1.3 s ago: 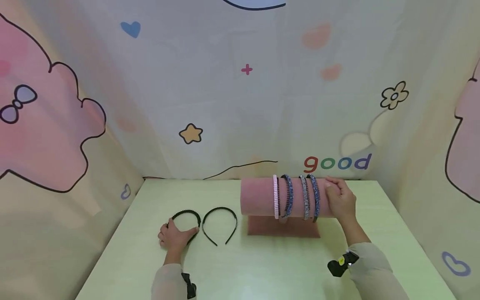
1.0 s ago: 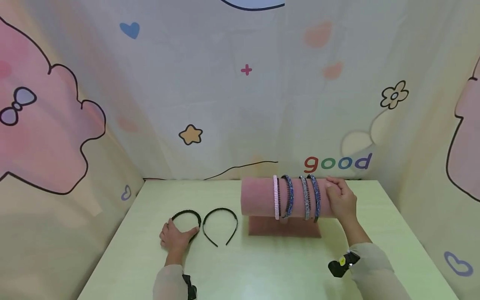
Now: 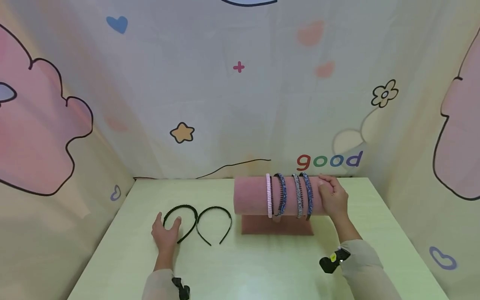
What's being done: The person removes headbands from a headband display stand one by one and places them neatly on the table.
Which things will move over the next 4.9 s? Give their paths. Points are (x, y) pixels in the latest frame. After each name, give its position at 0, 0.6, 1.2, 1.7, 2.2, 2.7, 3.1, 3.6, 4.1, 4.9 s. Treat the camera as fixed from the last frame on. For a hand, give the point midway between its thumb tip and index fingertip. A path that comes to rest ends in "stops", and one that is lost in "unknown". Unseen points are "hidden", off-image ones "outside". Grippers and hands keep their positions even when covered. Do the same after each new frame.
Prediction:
left hand: (178, 211) (193, 205) (207, 198) (222, 195) (236, 193) (252, 188) (260, 187) (267, 183) (271, 181) (272, 187)

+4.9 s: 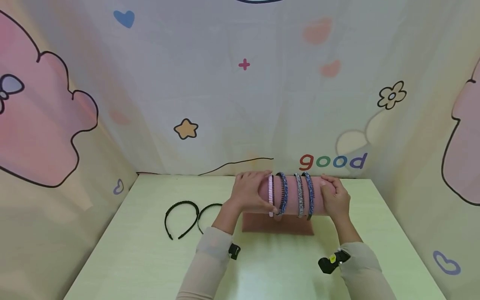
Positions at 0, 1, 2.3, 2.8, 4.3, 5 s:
light pink headband: (271, 195) hidden (265, 194) (261, 194) (253, 194) (250, 194)

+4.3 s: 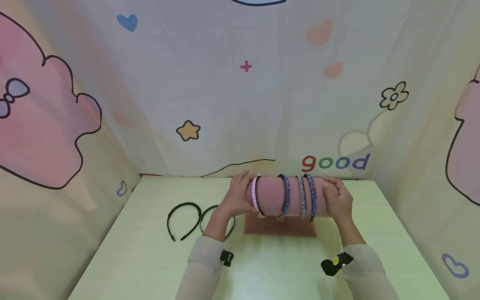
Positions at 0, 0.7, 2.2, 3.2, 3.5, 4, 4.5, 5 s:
light pink headband: (255, 195) (252, 195) (248, 195) (241, 195) (241, 195) (238, 195) (233, 197) (231, 200)
left hand: (260, 191) (259, 191) (255, 189) (250, 191) (248, 191) (245, 191) (241, 191) (238, 194)

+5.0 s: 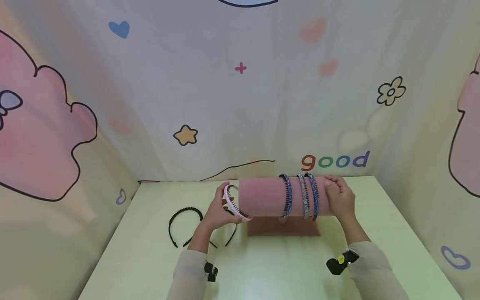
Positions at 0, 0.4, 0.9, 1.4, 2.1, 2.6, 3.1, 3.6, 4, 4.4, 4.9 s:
light pink headband: (233, 203) (227, 207) (217, 215) (204, 221) (179, 227) (164, 229) (159, 230) (152, 229) (149, 226) stops
left hand: (239, 196) (234, 201) (222, 206) (209, 210) (183, 217) (171, 219) (166, 221) (158, 222) stops

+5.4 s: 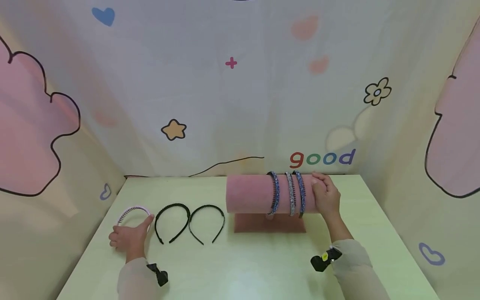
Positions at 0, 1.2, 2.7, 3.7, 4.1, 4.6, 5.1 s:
left hand: (142, 217) (145, 224) (141, 222) (153, 211) (164, 208) (180, 207) (209, 202)

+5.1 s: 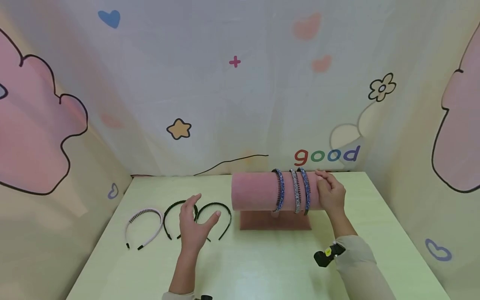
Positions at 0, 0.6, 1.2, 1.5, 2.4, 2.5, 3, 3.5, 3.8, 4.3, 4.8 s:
left hand: (215, 200) (242, 191) (254, 186) (259, 184) (273, 176) (276, 176) (282, 175) (280, 179) (281, 181) (282, 184) (278, 187)

